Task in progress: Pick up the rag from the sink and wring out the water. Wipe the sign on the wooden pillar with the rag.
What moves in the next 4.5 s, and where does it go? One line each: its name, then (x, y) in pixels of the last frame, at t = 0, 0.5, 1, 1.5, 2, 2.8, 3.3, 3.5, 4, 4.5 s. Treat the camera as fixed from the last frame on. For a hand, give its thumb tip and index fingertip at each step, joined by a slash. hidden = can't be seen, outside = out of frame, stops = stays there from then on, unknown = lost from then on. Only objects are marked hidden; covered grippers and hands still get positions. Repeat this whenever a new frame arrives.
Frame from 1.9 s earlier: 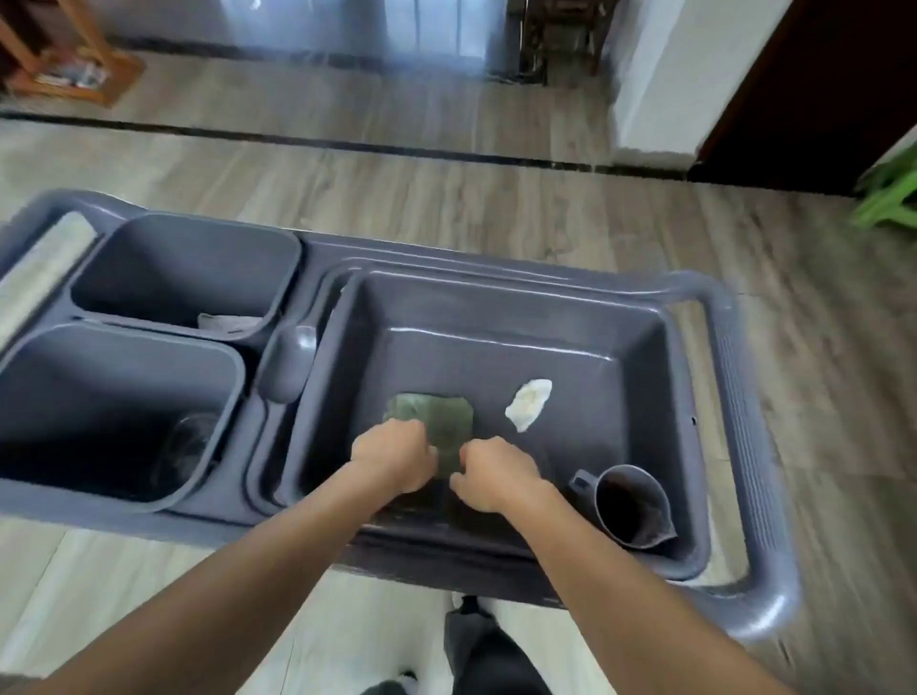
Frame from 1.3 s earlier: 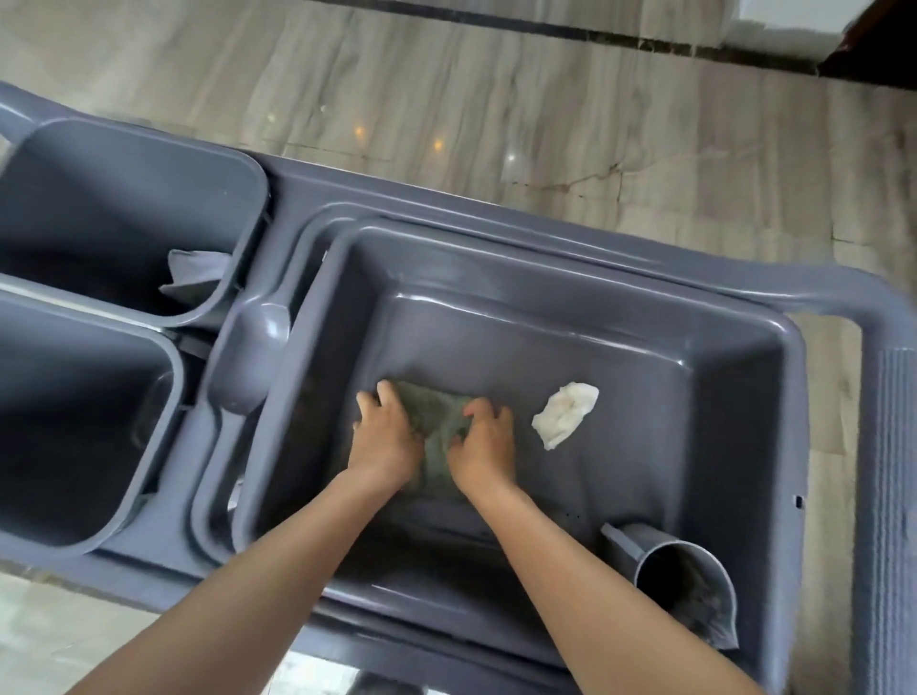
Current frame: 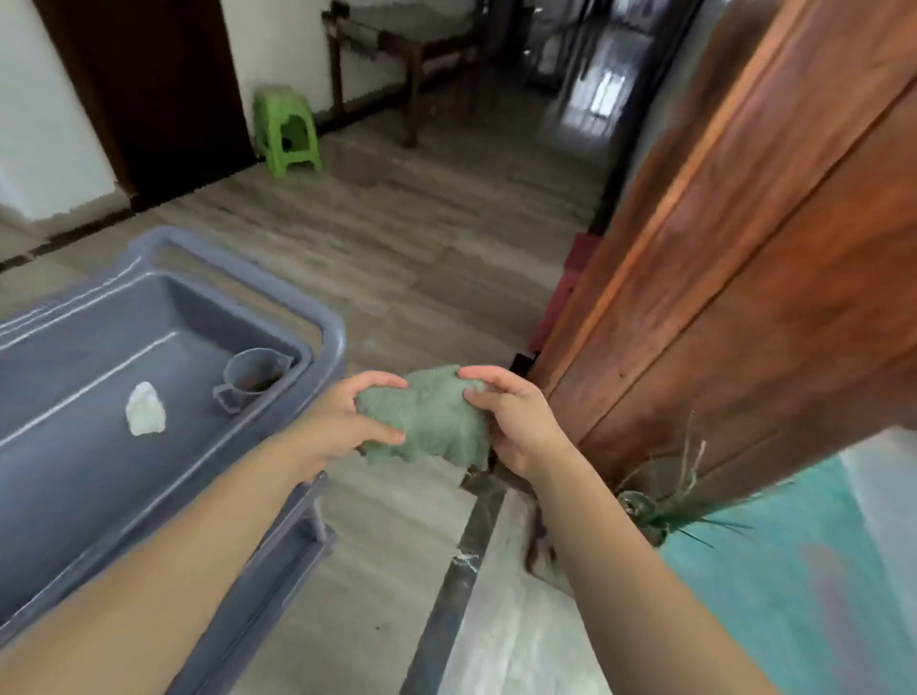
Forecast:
green rag: (427, 417) outside outside outside outside outside outside hidden hidden hidden
left hand: (408, 442)/(412, 388) outside outside outside outside unknown
right hand: (461, 399)/(453, 380) outside outside outside outside unknown

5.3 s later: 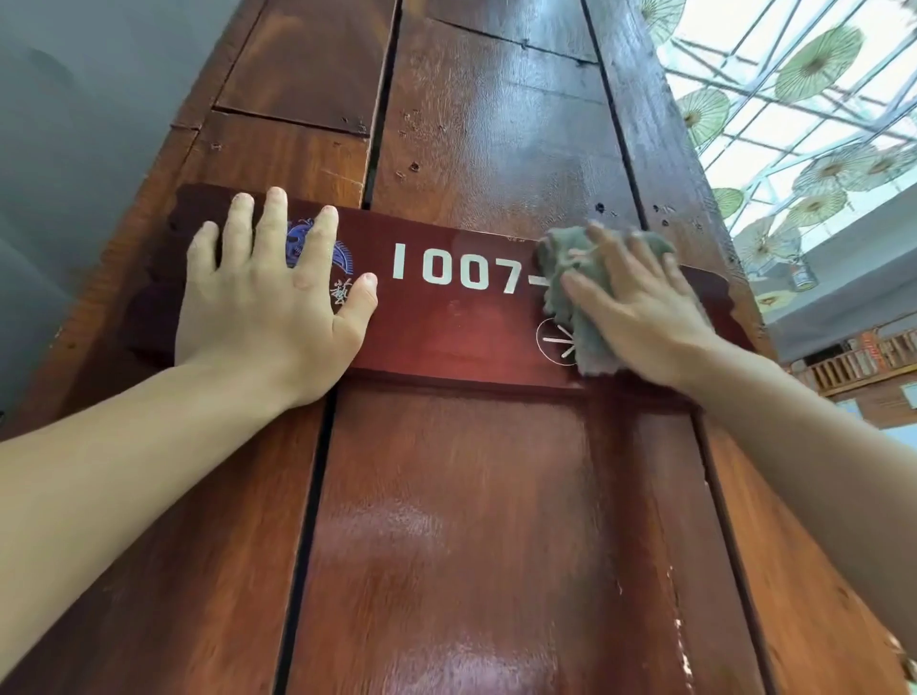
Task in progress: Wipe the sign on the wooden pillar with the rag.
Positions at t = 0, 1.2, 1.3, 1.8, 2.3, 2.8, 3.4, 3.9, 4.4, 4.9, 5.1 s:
green rag: (609, 294) (485, 295) (431, 322) (374, 308) (320, 308) (287, 258) (518, 264) (684, 312) (723, 533) hidden hidden
left hand: (364, 276)/(316, 207) (265, 244)/(230, 182) (263, 248)/(233, 190) (243, 255)/(233, 190) (162, 243)/(152, 198) (222, 345)/(140, 245) (230, 334)/(198, 250) (401, 291)/(314, 244) (669, 436)/(661, 466) unknown
right hand: (563, 275)/(567, 244) (413, 285)/(427, 221) (368, 343)/(352, 264) (299, 332)/(288, 256) (245, 334)/(229, 251) (231, 281)/(195, 215) (460, 241)/(474, 191) (625, 308)/(638, 259) (657, 536)/(613, 458) unknown

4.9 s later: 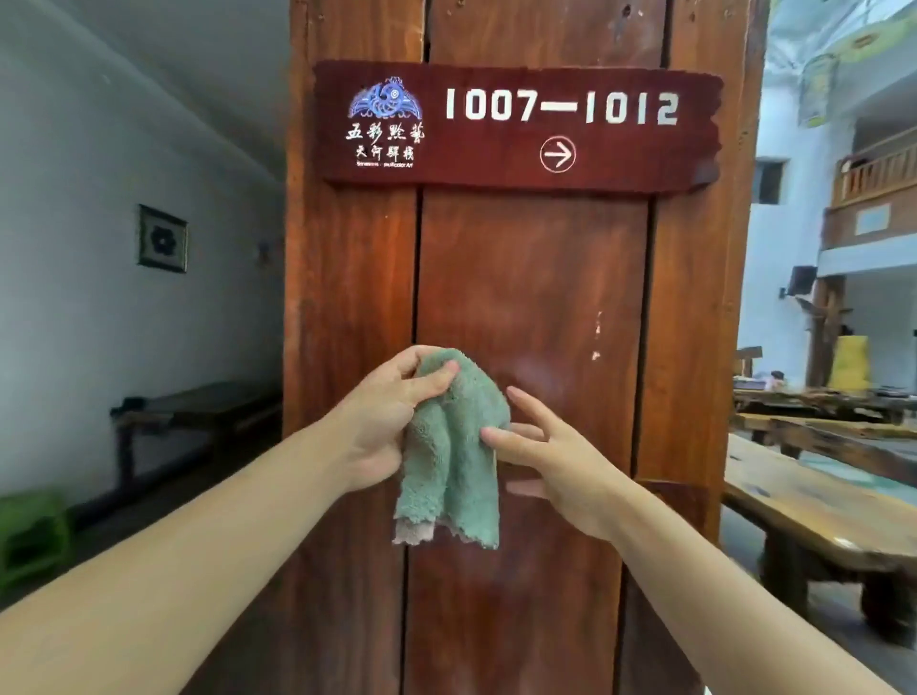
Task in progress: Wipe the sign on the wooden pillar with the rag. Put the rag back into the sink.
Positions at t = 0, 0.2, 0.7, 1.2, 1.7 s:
green rag: (451, 449) (295, 600) outside hidden hidden
left hand: (460, 369)/(465, 366) (273, 490)/(293, 471) unknown
right hand: (478, 435)/(489, 392) (346, 559)/(330, 543) outside unknown

